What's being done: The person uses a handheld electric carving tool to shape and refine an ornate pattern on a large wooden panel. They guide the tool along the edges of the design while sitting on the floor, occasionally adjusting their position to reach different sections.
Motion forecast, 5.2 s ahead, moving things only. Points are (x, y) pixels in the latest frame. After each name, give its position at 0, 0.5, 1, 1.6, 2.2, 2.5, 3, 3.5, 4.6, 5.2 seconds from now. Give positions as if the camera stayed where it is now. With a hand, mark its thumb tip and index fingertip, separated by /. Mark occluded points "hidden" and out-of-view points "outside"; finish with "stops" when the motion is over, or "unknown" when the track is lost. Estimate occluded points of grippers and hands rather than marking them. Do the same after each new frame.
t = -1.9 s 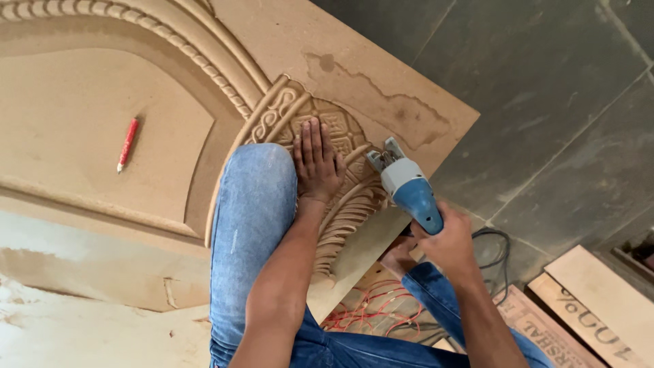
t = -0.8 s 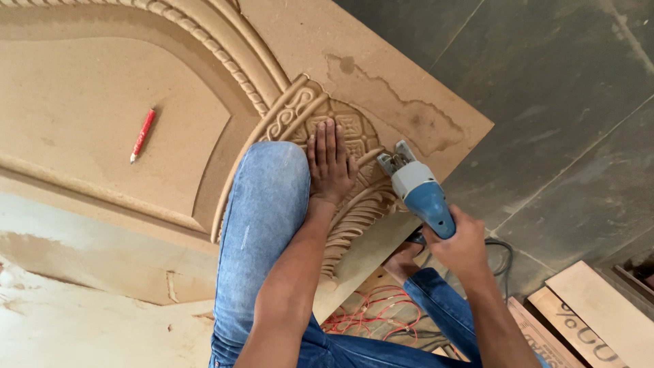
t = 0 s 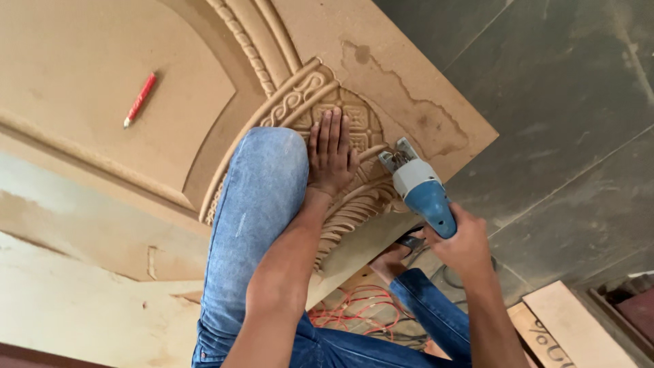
blue and grey electric jigsaw: (423, 190) (428, 185) (436, 180) (434, 179) (438, 179) (438, 176) (438, 177) (440, 175) (440, 172) (440, 169)
left hand: (352, 148)/(344, 116) (356, 145)/(346, 114) (357, 151)/(348, 122) (361, 151)/(349, 122) stops
right hand: (429, 225)/(438, 210) (435, 218)/(443, 206) (439, 208)/(456, 206) (441, 213)/(452, 207) (446, 213)/(460, 208) (449, 211)/(461, 203) (451, 211)/(463, 200) (453, 209)/(465, 199) (459, 204)/(467, 193) (461, 205)/(468, 187)

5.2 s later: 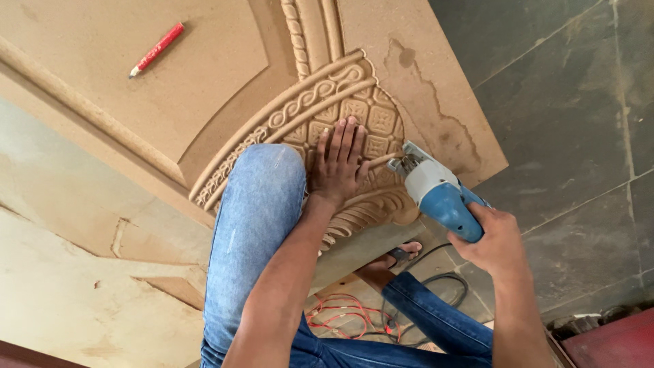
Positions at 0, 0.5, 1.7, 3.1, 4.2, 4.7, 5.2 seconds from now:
blue and grey electric jigsaw: (438, 193) (438, 194) (432, 199) (425, 195) stops
right hand: (452, 232)/(462, 216) (452, 232)/(461, 216) (434, 237)/(445, 224) (420, 231)/(428, 223) (414, 227)/(424, 230) (417, 226)/(427, 229) (420, 226)/(429, 225)

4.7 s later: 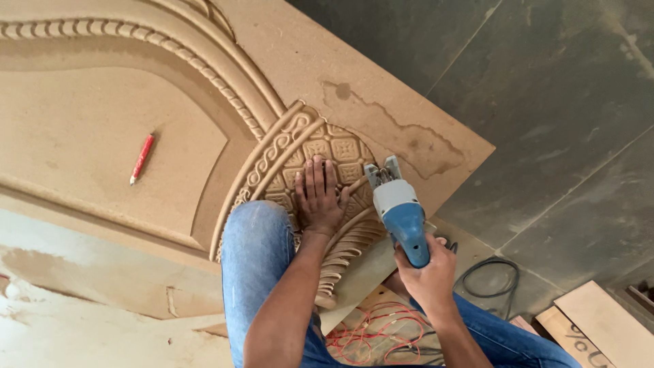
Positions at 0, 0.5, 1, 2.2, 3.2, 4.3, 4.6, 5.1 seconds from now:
blue and grey electric jigsaw: (400, 211) (400, 211) (404, 207) (413, 201) (419, 195) (420, 193) stops
right hand: (399, 246)/(411, 246) (400, 246)/(410, 242) (409, 245)/(418, 235) (431, 236)/(434, 220) (442, 228)/(447, 212) (443, 226)/(447, 207) (442, 225)/(444, 206) (441, 222)/(441, 203)

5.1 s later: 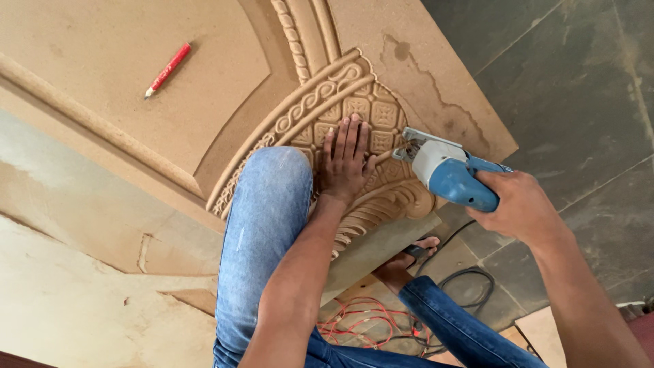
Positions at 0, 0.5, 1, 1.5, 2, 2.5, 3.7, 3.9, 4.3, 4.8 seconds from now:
blue and grey electric jigsaw: (449, 173) (448, 172) (450, 172) (448, 172) (446, 172) (445, 173) (445, 174) (442, 175) (438, 173) (433, 176)
left hand: (373, 155)/(364, 123) (373, 155)/(365, 123) (373, 154)/(365, 123) (372, 154)/(363, 123) (372, 155)/(363, 123) (372, 156)/(362, 123) (388, 148)/(385, 145) (387, 146)/(385, 143) (385, 145)/(384, 140) (383, 143)/(384, 137)
right hand: (470, 206)/(473, 187) (471, 206)/(473, 185) (472, 203)/(474, 179) (470, 207)/(470, 184) (468, 204)/(472, 185) (467, 206)/(469, 186) (460, 212)/(462, 193) (454, 212)/(458, 196) (450, 209)/(451, 195) (438, 212)/(442, 200)

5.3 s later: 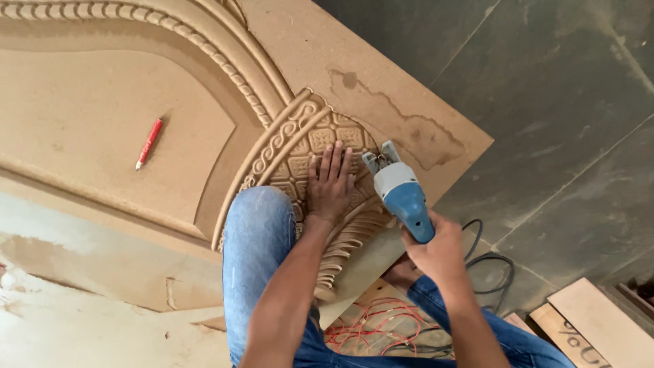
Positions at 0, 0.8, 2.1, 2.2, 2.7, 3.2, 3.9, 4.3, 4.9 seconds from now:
right hand: (403, 230)/(406, 217) (392, 230)/(399, 227) (390, 224)/(397, 218) (390, 223)/(398, 217) (393, 229)/(402, 224) (392, 223)/(401, 223) (391, 219)/(402, 215) (396, 217)/(406, 212) (399, 218)/(406, 210)

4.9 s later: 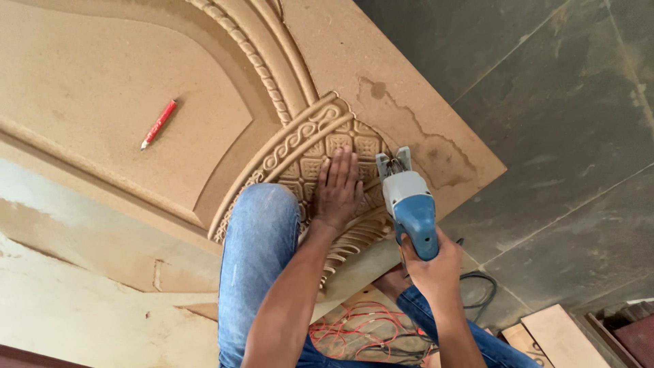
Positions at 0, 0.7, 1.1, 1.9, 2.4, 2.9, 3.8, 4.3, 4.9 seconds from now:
blue and grey electric jigsaw: (410, 203) (408, 201) (408, 198) (410, 195) (413, 199) (410, 194) (409, 188) (408, 183) (412, 189)
left hand: (359, 179)/(351, 152) (348, 170)/(331, 142) (349, 170)/(332, 140) stops
right hand: (404, 236)/(412, 228) (402, 233)/(413, 229) (401, 231)/(412, 227) (407, 230)/(417, 223) (409, 232)/(418, 223) (406, 226)/(417, 222) (408, 223)/(418, 217) stops

